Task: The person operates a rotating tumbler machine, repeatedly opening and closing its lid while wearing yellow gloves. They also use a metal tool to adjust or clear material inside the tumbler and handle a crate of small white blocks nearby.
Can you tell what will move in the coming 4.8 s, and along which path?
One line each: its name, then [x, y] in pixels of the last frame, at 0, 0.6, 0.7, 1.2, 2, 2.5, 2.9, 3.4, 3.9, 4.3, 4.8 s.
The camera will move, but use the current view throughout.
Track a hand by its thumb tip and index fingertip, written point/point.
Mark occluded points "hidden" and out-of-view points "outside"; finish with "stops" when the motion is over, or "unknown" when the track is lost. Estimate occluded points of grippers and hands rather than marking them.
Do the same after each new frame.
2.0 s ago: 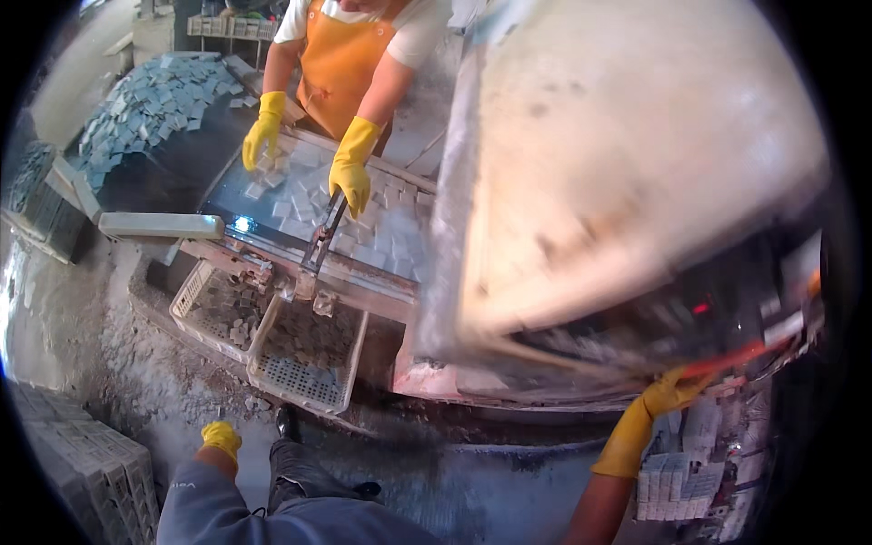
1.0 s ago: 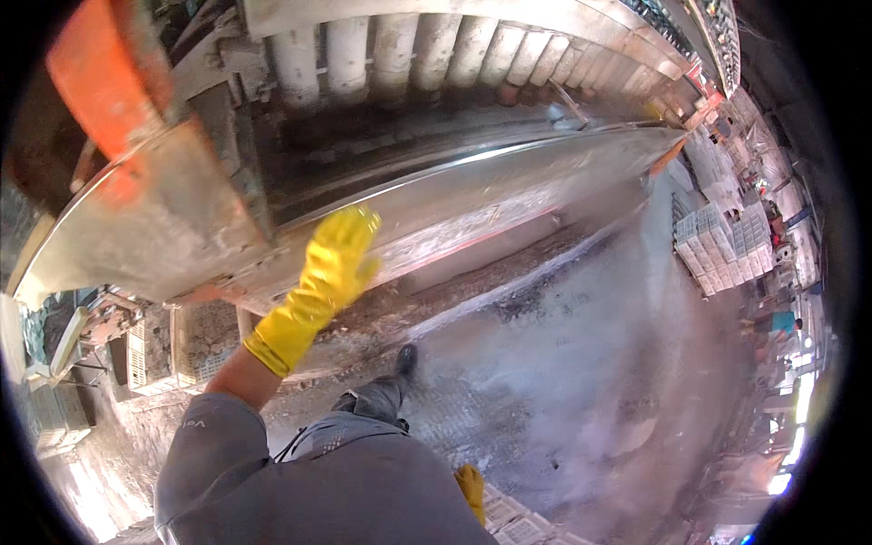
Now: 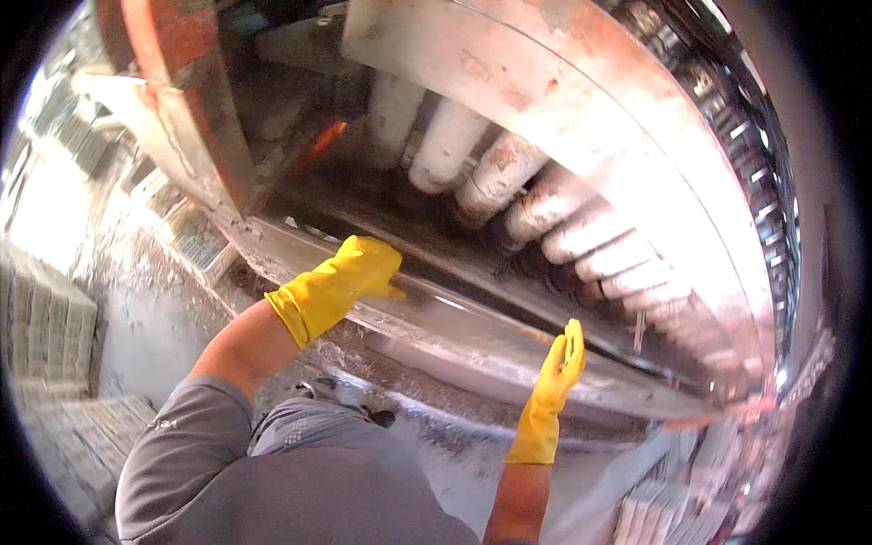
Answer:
long steel splash guard lid: [456, 327] [453, 330] [450, 332] [435, 333] [446, 357] [440, 359] [453, 361] [483, 372] [484, 359] [468, 343] [466, 327]
left hand: [399, 299]/[384, 271] [391, 304]/[381, 274] [392, 307]/[386, 276] [351, 191]/[346, 172] [380, 193]/[374, 171] [377, 215]/[363, 184] [371, 237]/[367, 211] [325, 260]/[313, 260] [318, 234]/[303, 236] [320, 225]/[304, 226] [329, 212]/[312, 212]
right hand: [556, 340]/[568, 326] [513, 308]/[517, 322] [518, 308]/[523, 325] [528, 313]/[526, 325] [531, 343]/[530, 343] [525, 352]/[524, 350] [524, 349]/[523, 350] [515, 347]/[519, 346] [597, 347]/[595, 351] [591, 335]/[594, 343] [589, 326]/[599, 331]

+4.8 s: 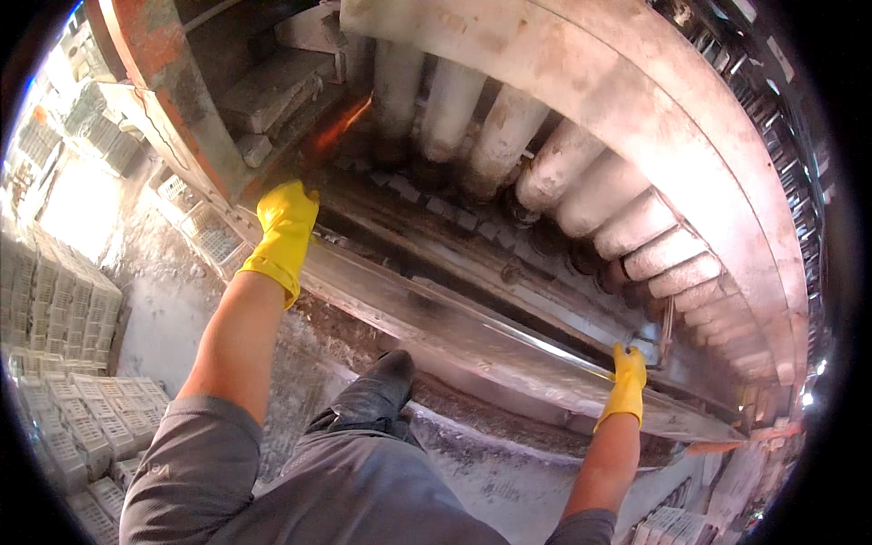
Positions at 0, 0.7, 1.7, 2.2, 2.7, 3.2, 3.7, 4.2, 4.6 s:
long steel splash guard lid: [461, 331] [471, 308] [458, 338] [513, 376] [541, 386] [487, 364] [462, 351] [466, 353] [472, 360]
left hand: [315, 192]/[299, 192] [330, 174]/[315, 176] [309, 199]/[294, 200] [337, 198]/[320, 188] [336, 184]/[329, 174] [307, 203]/[299, 198] [330, 207]/[316, 205] [327, 209]/[312, 208] [321, 208]/[309, 208]
right hand: [616, 342]/[628, 348] [613, 315]/[621, 325] [596, 343]/[605, 349] [599, 366]/[610, 371] [595, 356]/[596, 353] [602, 365]/[606, 369] [608, 363]/[615, 369] [607, 366]/[614, 373] [595, 352]/[601, 363]

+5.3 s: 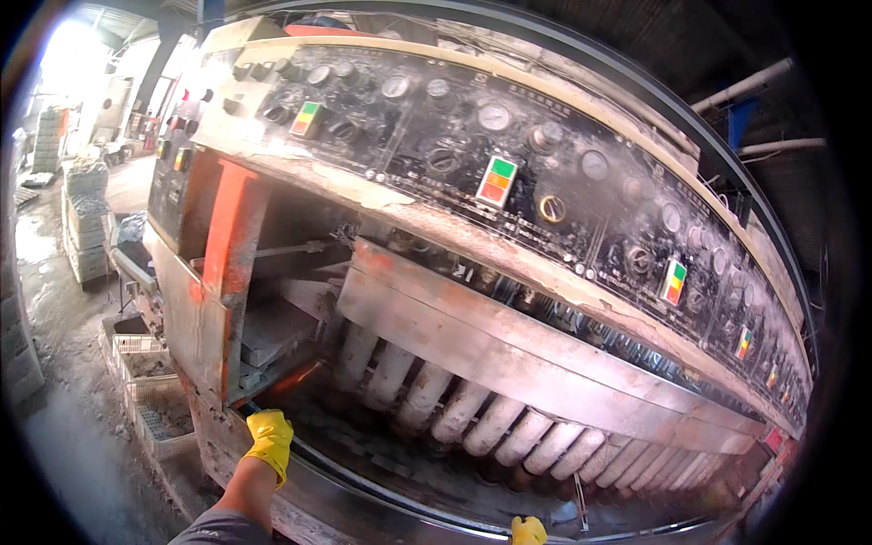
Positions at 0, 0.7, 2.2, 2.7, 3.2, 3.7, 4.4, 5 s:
long steel splash guard lid: [395, 525] [386, 520] [406, 527] [408, 527] [411, 528] [420, 535] [444, 541] [439, 538]

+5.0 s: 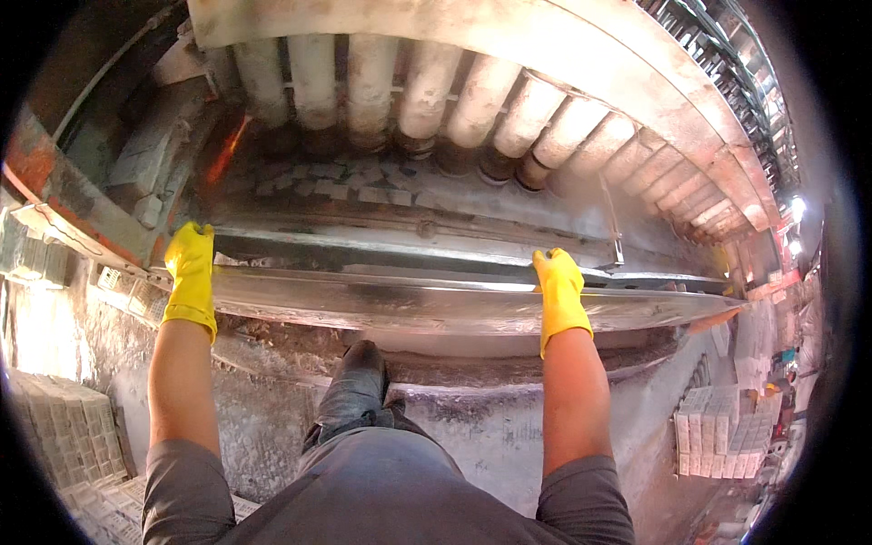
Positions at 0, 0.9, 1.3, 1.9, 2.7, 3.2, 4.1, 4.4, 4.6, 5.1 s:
long steel splash guard lid: [436, 304] [439, 288] [440, 278] [443, 275] [445, 286] [448, 294] [446, 315] [432, 319] [413, 326] [398, 309]
left hand: [206, 226]/[194, 231] [206, 217]/[193, 221] [208, 207]/[195, 214] [205, 208]/[192, 213] [206, 215]/[194, 221] [209, 220]/[198, 229] [207, 231]/[195, 238] [207, 237]/[194, 241] [209, 237]/[197, 245] [210, 228]/[199, 237]
right hand: [536, 254]/[552, 253] [530, 236]/[547, 239] [530, 224]/[548, 226] [534, 221]/[551, 225] [540, 235]/[558, 234] [543, 245]/[560, 244] [547, 260]/[560, 265] [548, 266]/[562, 270] [549, 268]/[562, 271] [549, 255]/[560, 261]

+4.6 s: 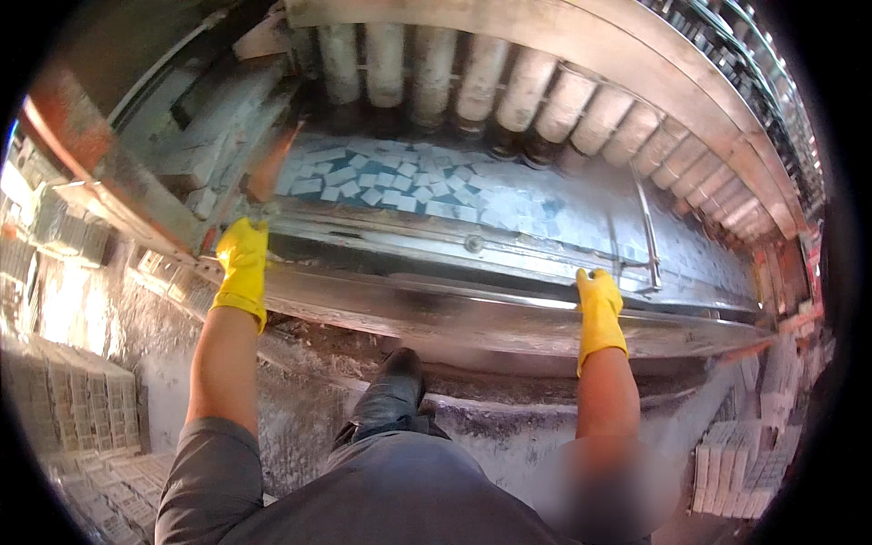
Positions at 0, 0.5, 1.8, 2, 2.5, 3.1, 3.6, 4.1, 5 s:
long steel splash guard lid: [450, 316] [437, 299] [435, 276] [435, 272] [438, 268] [439, 266] [454, 284] [441, 287] [459, 312]
left hand: [261, 222]/[247, 229] [263, 213]/[251, 222] [264, 201]/[249, 208] [262, 198]/[247, 205] [263, 193]/[250, 202] [263, 194]/[249, 203] [265, 205]/[252, 214] [264, 210]/[250, 218] [259, 225]/[245, 231]
right hand: [580, 269]/[593, 274] [580, 257]/[590, 265] [574, 234]/[588, 241] [572, 229]/[586, 237] [572, 226]/[585, 233] [567, 222]/[582, 231] [572, 239]/[588, 243] [574, 245]/[588, 250] [575, 262]/[591, 268]

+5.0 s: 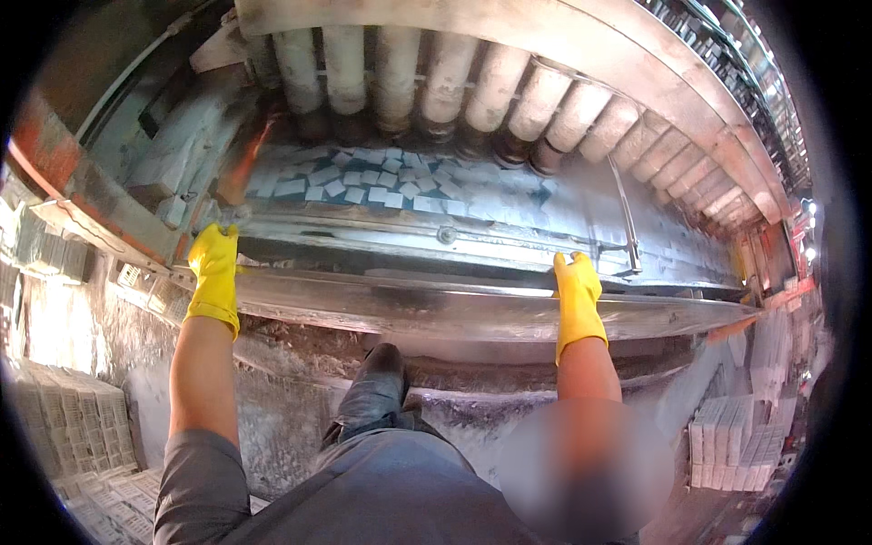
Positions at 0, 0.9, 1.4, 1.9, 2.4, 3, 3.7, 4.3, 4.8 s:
long steel splash guard lid: [441, 308] [458, 297] [456, 294] [452, 289] [449, 281] [442, 265] [433, 272] [442, 284] [443, 291]
left hand: [234, 226]/[220, 232] [232, 217]/[220, 226] [234, 213]/[220, 222] [234, 211]/[220, 220] [235, 206]/[222, 217] [242, 195]/[227, 204] [240, 199]/[228, 211] [231, 212]/[222, 227] [233, 214]/[227, 232]
right hand: [559, 254]/[575, 259] [554, 247]/[572, 248] [553, 238]/[568, 243] [552, 235]/[572, 236] [552, 226]/[566, 233] [553, 211]/[560, 225] [556, 221]/[558, 235] [556, 230]/[555, 245] [560, 236]/[560, 249]

